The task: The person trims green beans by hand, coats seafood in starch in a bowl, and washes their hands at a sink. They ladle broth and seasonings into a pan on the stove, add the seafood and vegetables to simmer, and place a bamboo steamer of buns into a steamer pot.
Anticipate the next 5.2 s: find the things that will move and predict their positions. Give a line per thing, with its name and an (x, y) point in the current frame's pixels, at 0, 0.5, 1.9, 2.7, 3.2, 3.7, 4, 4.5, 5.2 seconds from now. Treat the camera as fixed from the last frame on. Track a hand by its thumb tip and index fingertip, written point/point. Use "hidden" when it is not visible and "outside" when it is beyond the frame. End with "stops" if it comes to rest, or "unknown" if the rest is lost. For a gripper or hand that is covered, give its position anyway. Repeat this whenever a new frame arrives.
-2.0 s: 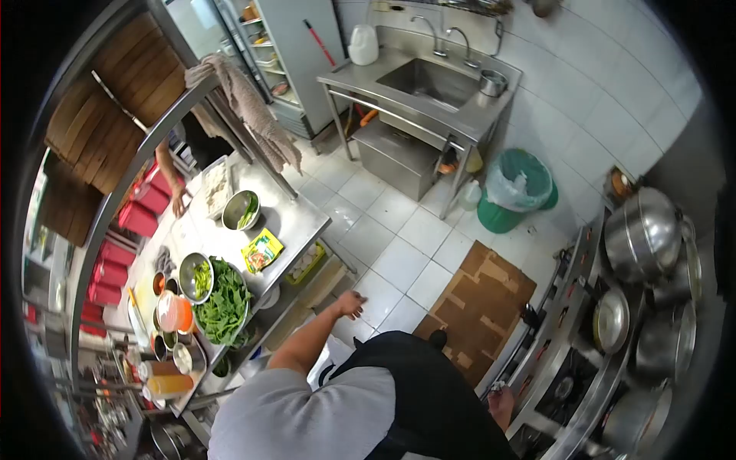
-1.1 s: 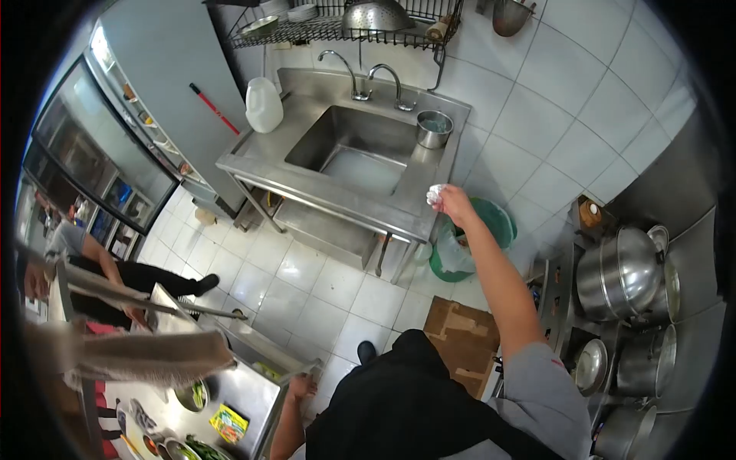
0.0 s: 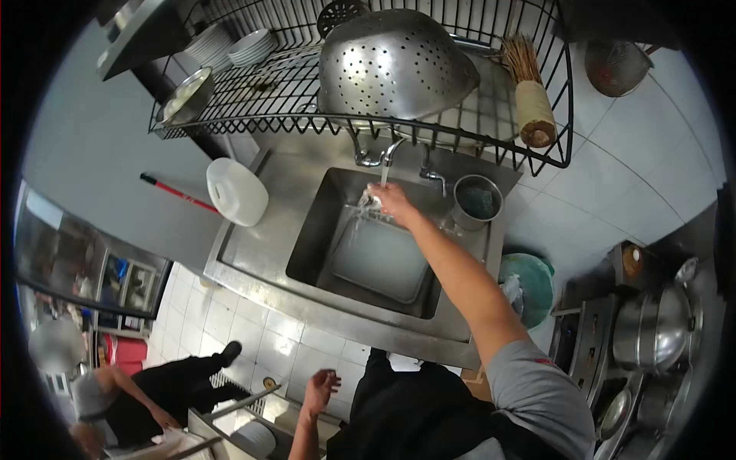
left hand: (332, 374)/(336, 373) (380, 301)/(390, 293) (511, 336)/(516, 328) (516, 416)/(513, 409) (544, 435)/(538, 438) outside outside outside outside
right hand: (369, 188)/(363, 194) (376, 190)/(378, 188) outside outside outside outside outside outside outside

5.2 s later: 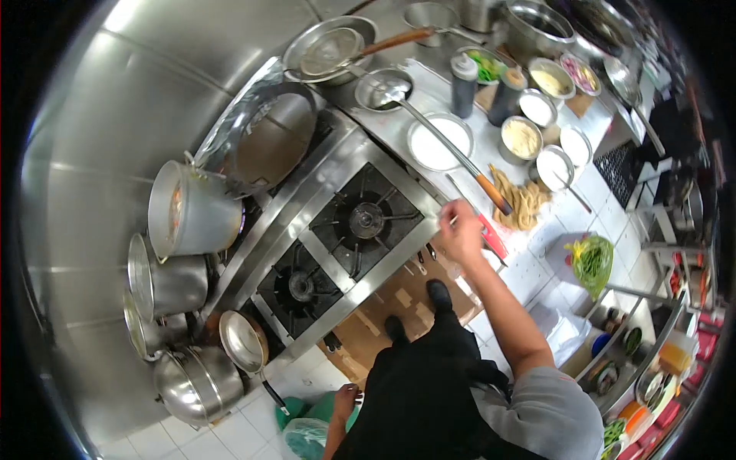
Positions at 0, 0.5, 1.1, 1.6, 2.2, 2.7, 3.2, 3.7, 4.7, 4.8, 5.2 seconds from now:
steel frying pan with black handle: (243, 342) (243, 342) (241, 343) (207, 348) (205, 348) (202, 349) (195, 345) (191, 341) (205, 347) (206, 347) (200, 351)
long steel ladle with wooden handle: (443, 140) (451, 138) (147, 274) (146, 287) (147, 342) (187, 361) (136, 290) (131, 310) (159, 346) (137, 324) (146, 302)
left hand: (358, 389)/(357, 386) (300, 417)/(312, 419) (271, 377)/(275, 383) (237, 394)/(242, 403) unknown
right hand: (444, 216)/(448, 209) (485, 186)/(488, 171) (175, 295)/(161, 279) (139, 297)/(146, 294) (132, 359)/(142, 346) (208, 387)/(194, 368) (143, 305)/(133, 293) (121, 319)/(126, 317) (188, 378)/(166, 364) (162, 350)/(142, 339) (144, 314)/(148, 309)

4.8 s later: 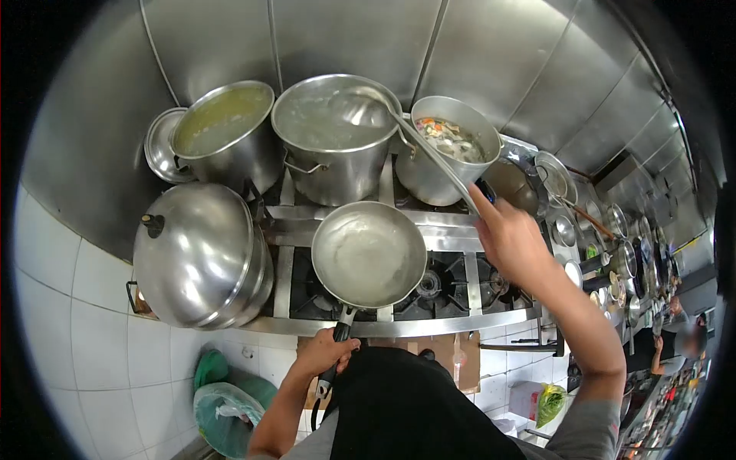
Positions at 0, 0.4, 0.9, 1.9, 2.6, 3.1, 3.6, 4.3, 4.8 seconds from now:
steel frying pan with black handle: (368, 255) (361, 253) (357, 248) (341, 286) stops
long steel ladle with wooden handle: (431, 155) (395, 145) (446, 149) (397, 303) (545, 311) (576, 273) (576, 279) stops
red long-nosed gas lighter: hidden hidden hidden hidden (565, 334) (565, 334) (564, 339) (387, 352) (353, 326)
left hand: (359, 343)/(348, 351) (356, 342)/(344, 351) (351, 337)/(340, 349) (343, 357)/(335, 360) (301, 363)/(310, 368) (381, 407)/(382, 415) (341, 367)/(344, 369) (316, 336)/(325, 333) (324, 431)/(321, 431)
right hand: (481, 227)/(475, 188) (412, 154)/(412, 157) (480, 148)/(474, 157) (431, 345)/(429, 323) (536, 354)/(542, 349) (576, 295)/(581, 292) (562, 336)/(562, 338) (394, 363)/(389, 361) (353, 330)/(350, 333)

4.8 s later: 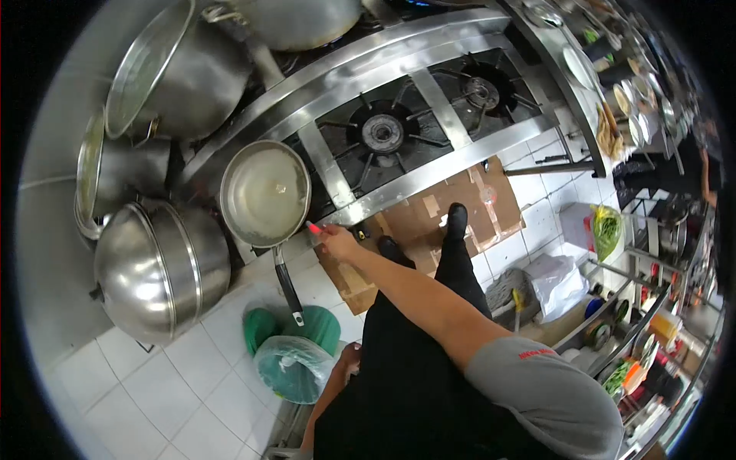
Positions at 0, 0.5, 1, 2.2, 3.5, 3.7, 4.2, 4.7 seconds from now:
long steel ladle with wooden handle: (587, 69) (587, 69) (587, 69) (602, 104) (623, 137) (625, 135) (635, 125) (645, 128)
red long-nosed gas lighter: (315, 229) (362, 243) (608, 170) (590, 151) stops
metal seasoning spoon: (645, 150) (645, 150) (645, 150) (649, 151) (637, 114) (637, 119) (660, 130) (655, 150)
left hand: (362, 344)/(362, 344) (366, 301)/(364, 302) (515, 146)/(512, 154) (593, 138)/(588, 136) (615, 166)/(610, 166) (616, 163)/(612, 164) (628, 150)/(623, 152) (641, 147)/(633, 149)
right hand: (316, 233)/(319, 237) (374, 248)/(375, 234) (607, 175)/(612, 170) (646, 157)/(638, 153) (629, 116)/(626, 114) (635, 126)/(627, 123) (658, 139)/(651, 134) (654, 157)/(647, 151)

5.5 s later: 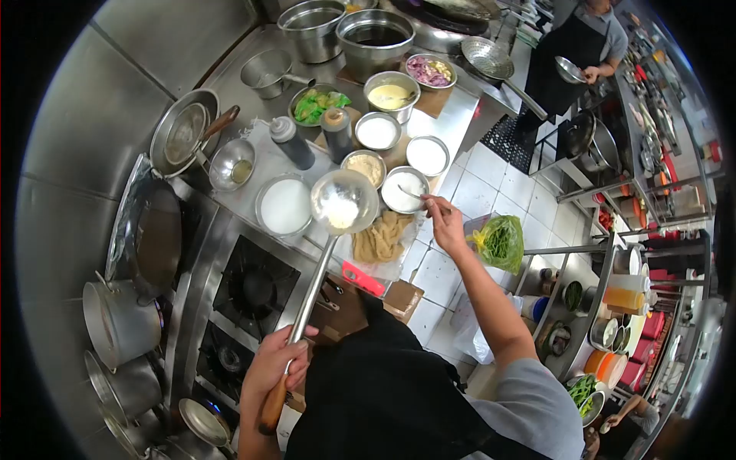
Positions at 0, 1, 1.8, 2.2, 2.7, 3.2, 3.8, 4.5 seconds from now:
long steel ladle with wooden handle: (315, 285) (246, 342) (238, 335) (254, 350) (263, 349) (223, 323) (216, 417) (236, 447)
dark sauce squeeze bottle with orange-stained cap: (337, 133) (334, 136) (317, 229) (305, 223) (326, 225) (324, 194) (321, 147) (228, 299)
metal seasoning spoon: (414, 195) (429, 211) (429, 211) (429, 211) (429, 211) hidden hidden hidden
left hand: (303, 345)/(315, 334) (267, 398)/(271, 384) (259, 381)/(264, 369) (275, 393)/(277, 382) (280, 388)/(284, 378) (235, 385)/(250, 367) (247, 459)/(250, 443) (246, 446)/(254, 450)
right hand: (431, 201)/(425, 199) (329, 140)/(353, 111) (296, 250)/(284, 225) (299, 249)/(295, 222) (324, 249)/(321, 219) (314, 191)/(317, 149) (312, 142)/(327, 107) (232, 375)/(228, 368)

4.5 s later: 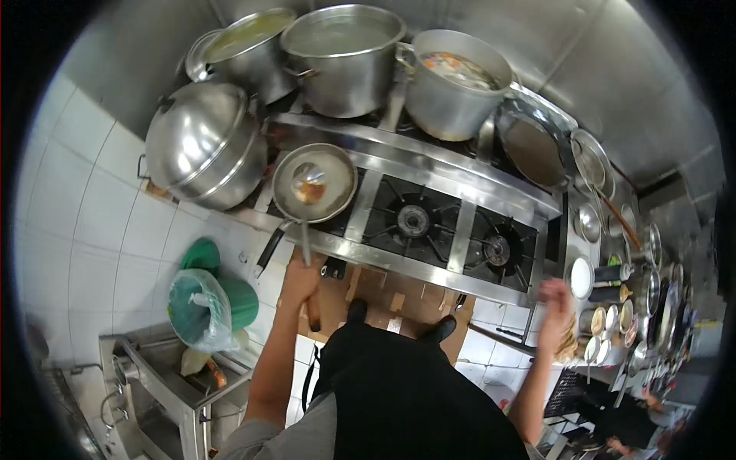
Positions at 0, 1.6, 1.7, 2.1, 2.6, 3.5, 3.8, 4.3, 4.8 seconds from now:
long steel ladle with wooden handle: (306, 242) (343, 179) (356, 181) (365, 183) (357, 204) (349, 217) (355, 221) (340, 217) (343, 216)
small steel ingredient bowl: hidden outside outside outside (261, 412) (312, 172) (294, 144) (233, 225) (218, 367)
left hand: (319, 261)/(308, 268) outside outside outside (268, 433)/(269, 427) (292, 181)/(290, 175) (279, 157)/(277, 154) (226, 251)/(230, 249) (226, 386)/(229, 384)
right hand: (550, 294)/(551, 288) (363, 204)/(373, 204) (376, 218)/(380, 214) (378, 204)/(379, 187) (372, 218)/(376, 221) (356, 254)/(365, 236) (359, 260)/(370, 238) (367, 260)/(363, 233) (369, 249)/(363, 224)

